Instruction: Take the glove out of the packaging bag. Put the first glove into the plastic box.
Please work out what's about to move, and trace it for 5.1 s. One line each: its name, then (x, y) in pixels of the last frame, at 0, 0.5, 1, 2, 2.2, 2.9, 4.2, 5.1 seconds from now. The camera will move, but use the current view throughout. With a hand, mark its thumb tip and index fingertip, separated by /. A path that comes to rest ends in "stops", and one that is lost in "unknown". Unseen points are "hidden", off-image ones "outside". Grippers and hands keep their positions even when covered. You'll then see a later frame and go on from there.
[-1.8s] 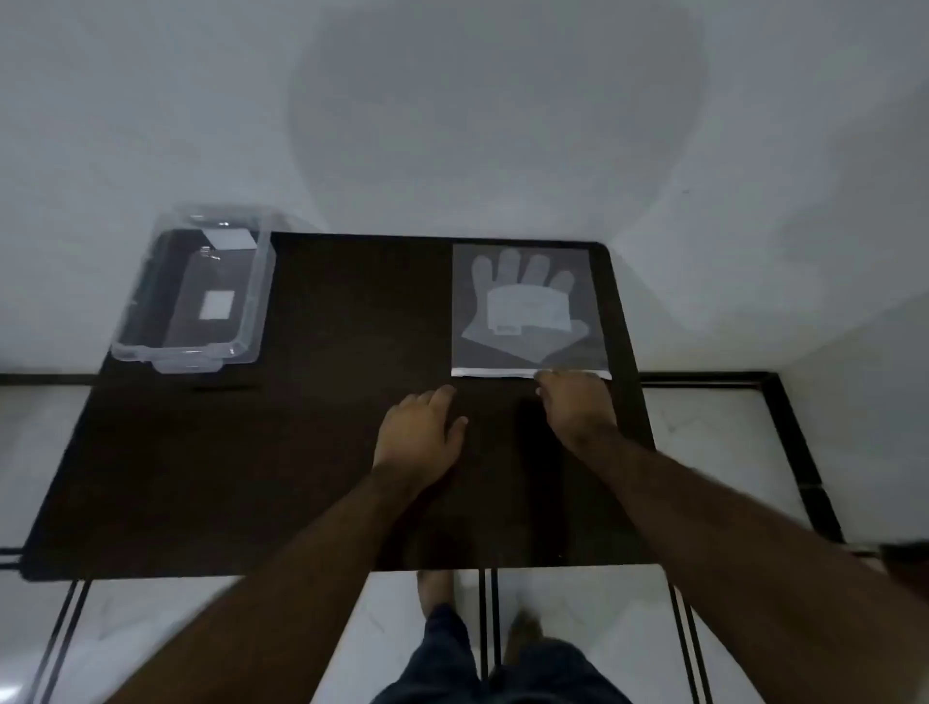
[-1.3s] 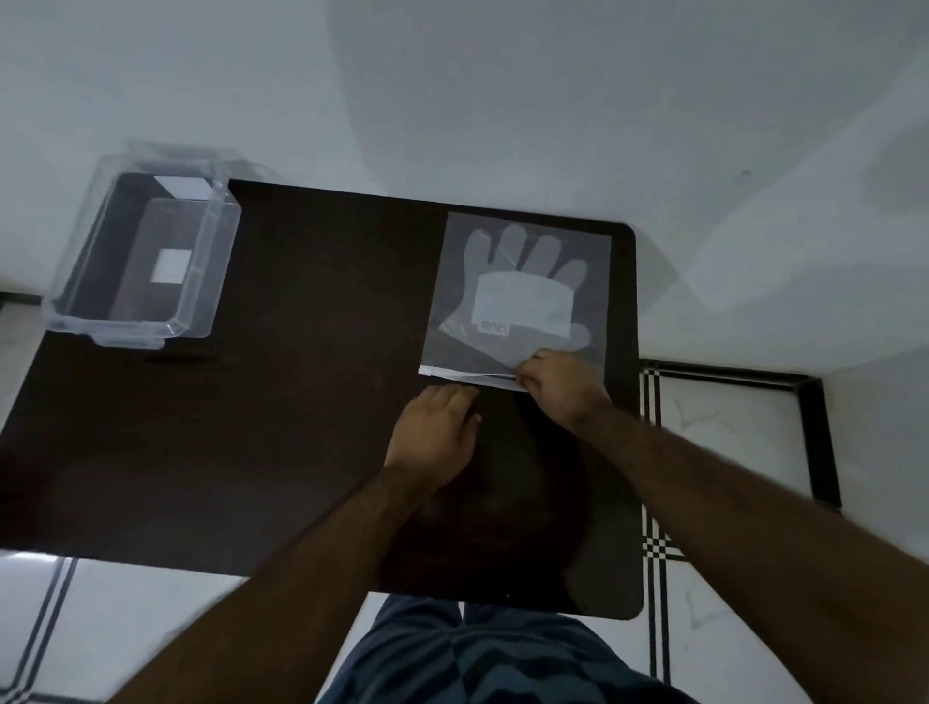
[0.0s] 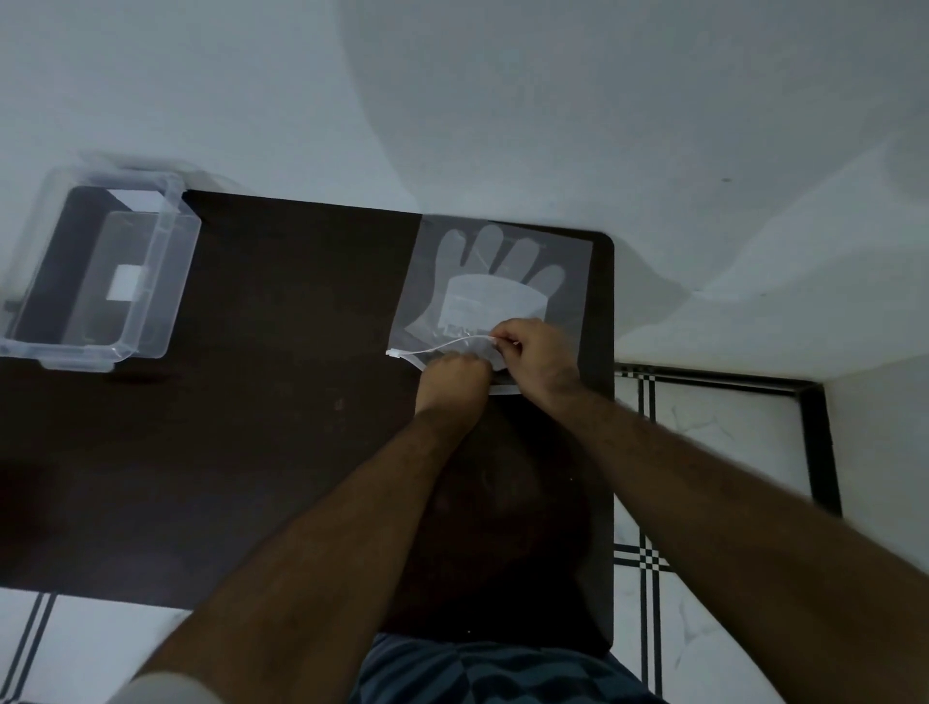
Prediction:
clear disposable plastic glove: (483, 300) (480, 308) (471, 353) (452, 441) (452, 442) (454, 446) (410, 509) (394, 547)
left hand: (479, 370)/(477, 375) (478, 382)/(474, 373) (466, 438)/(465, 433) (390, 465)/(364, 447) (407, 462)/(384, 460) (392, 468)/(376, 461) (271, 597)/(277, 596) (268, 612)/(277, 607)
right hand: (496, 341)/(492, 338) (485, 325)/(496, 309) (489, 329)/(505, 286) (454, 409)/(463, 366) (453, 412)/(461, 367) (448, 410)/(460, 364) (330, 602)/(351, 563) (315, 617)/(328, 613)

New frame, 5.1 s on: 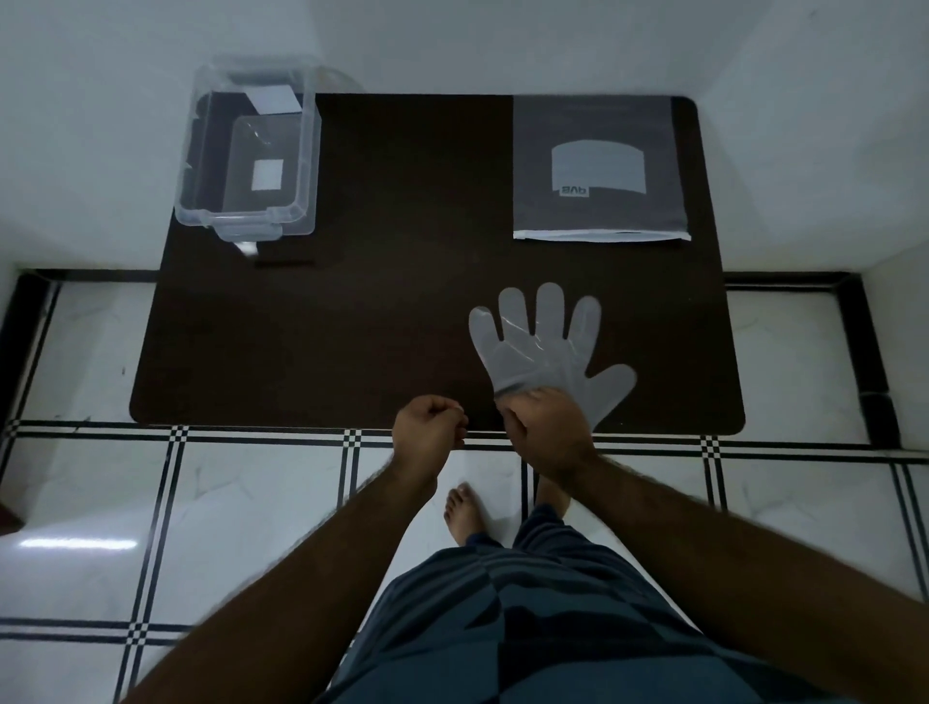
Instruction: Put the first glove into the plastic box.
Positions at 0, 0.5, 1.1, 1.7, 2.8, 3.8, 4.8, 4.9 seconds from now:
clear disposable plastic glove: (546, 363) (544, 357) (543, 360) (538, 356) (604, 317) (678, 205) (455, 38) (406, 37)
clear disposable plastic glove: hidden hidden hidden hidden (547, 377) (530, 349) stops
left hand: (452, 417)/(460, 412) (506, 396)/(504, 401) (501, 413)/(499, 404) (517, 411)/(523, 384) (554, 389)/(561, 346) (677, 146)/(666, 37) outside outside
right hand: (502, 404)/(504, 412) (518, 395)/(524, 384) (546, 385)/(546, 378) (564, 369)/(567, 362) (657, 307)/(663, 295) (702, 108)/(712, 57) outside outside

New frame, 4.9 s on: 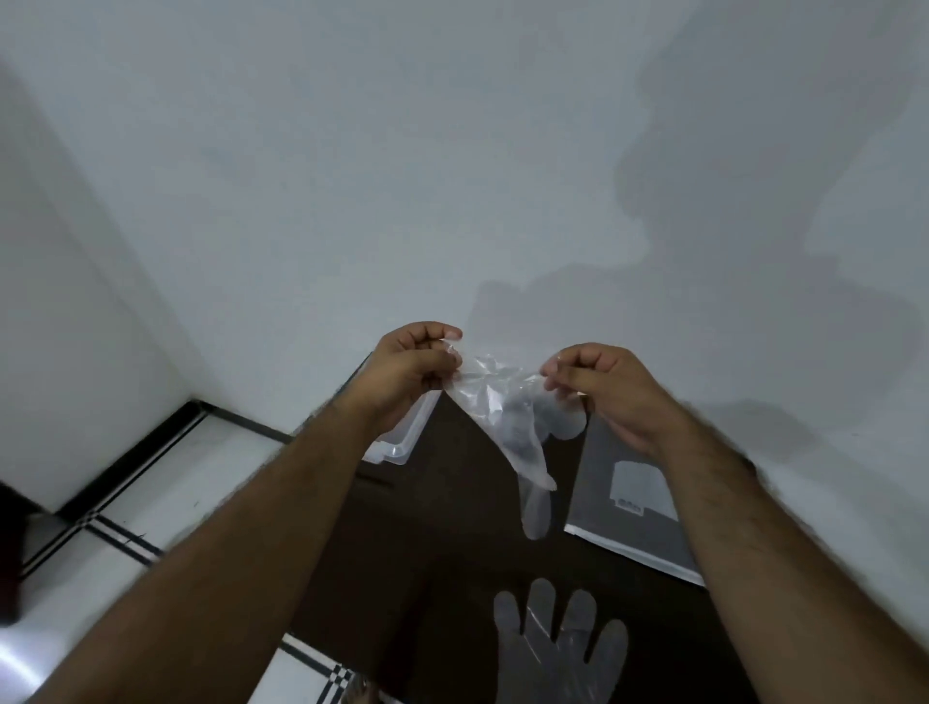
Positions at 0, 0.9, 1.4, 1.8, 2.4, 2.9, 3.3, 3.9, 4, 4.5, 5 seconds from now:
clear disposable plastic glove: (511, 411) (383, 262) (385, 321) (387, 368) (382, 395) (387, 410) (388, 401) stops
left hand: (456, 367)/(460, 343) (359, 249)/(360, 234) (354, 342)/(360, 327) (353, 388)/(362, 375) (354, 404)/(370, 406) (358, 412)/(374, 407) (358, 421)/(360, 419) (368, 424)/(372, 423) (370, 423)/(377, 422) (368, 424)/(382, 423) (373, 431)/(389, 429)
right hand: (551, 375)/(545, 372) (419, 261)/(422, 261) (402, 357)/(408, 358) (410, 405)/(409, 408) (381, 400)/(391, 414) (386, 394)/(394, 377) (396, 403)/(405, 401) (410, 392)/(415, 386) stops

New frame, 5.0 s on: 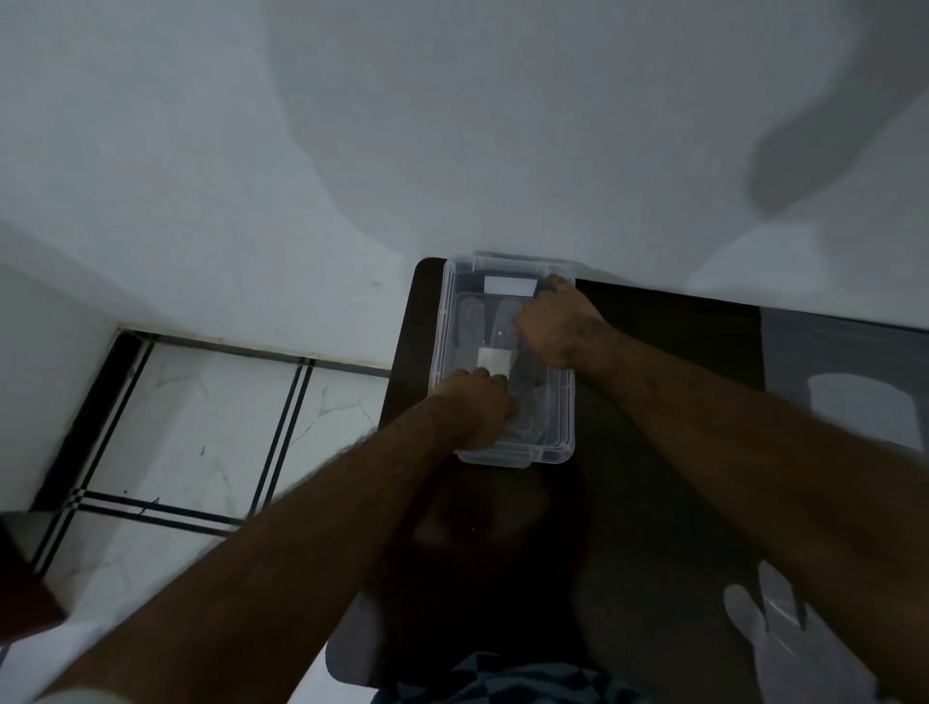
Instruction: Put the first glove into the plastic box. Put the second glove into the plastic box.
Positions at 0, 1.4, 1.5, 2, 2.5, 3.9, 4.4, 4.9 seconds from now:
clear disposable plastic glove: (502, 363) (516, 398) (516, 398) (516, 398) (516, 398) (516, 398) (516, 398) hidden
clear disposable plastic glove: (795, 650) outside outside outside (696, 508) (518, 280) (513, 347) (506, 367)
left hand: (496, 424)/(506, 406) outside outside outside (590, 393)/(578, 403) (460, 340)/(458, 330) (470, 384)/(452, 386) (469, 413)/(461, 410)
right hand: (533, 342)/(531, 326) outside outside (922, 695)/(915, 689) (695, 399)/(686, 398) (558, 326)/(551, 319) (552, 379)/(545, 379) (534, 460)/(534, 414)

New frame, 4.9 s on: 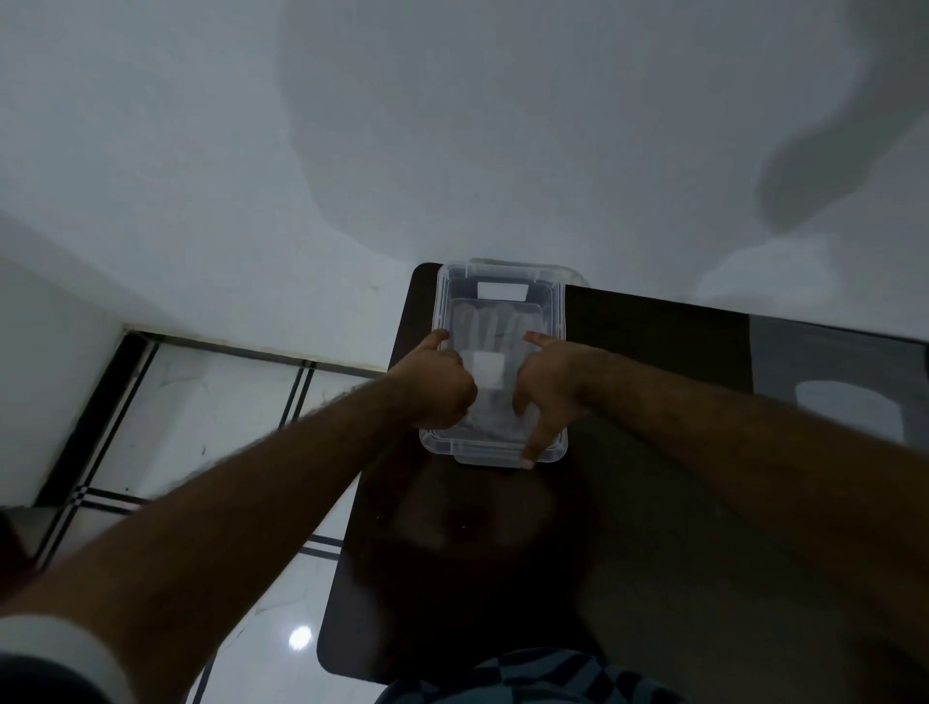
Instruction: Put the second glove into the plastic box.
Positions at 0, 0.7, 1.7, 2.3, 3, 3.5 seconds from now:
left hand: (459, 408)/(452, 406) (500, 400)/(477, 390) (507, 400)/(467, 352) (503, 398)/(473, 317) (518, 416)/(474, 381) (525, 454)/(479, 408)
right hand: (519, 454)/(522, 411) (490, 455)/(481, 395) (492, 454)/(482, 398) (489, 427)/(492, 384) (490, 388)/(500, 329) (507, 352)/(512, 325)

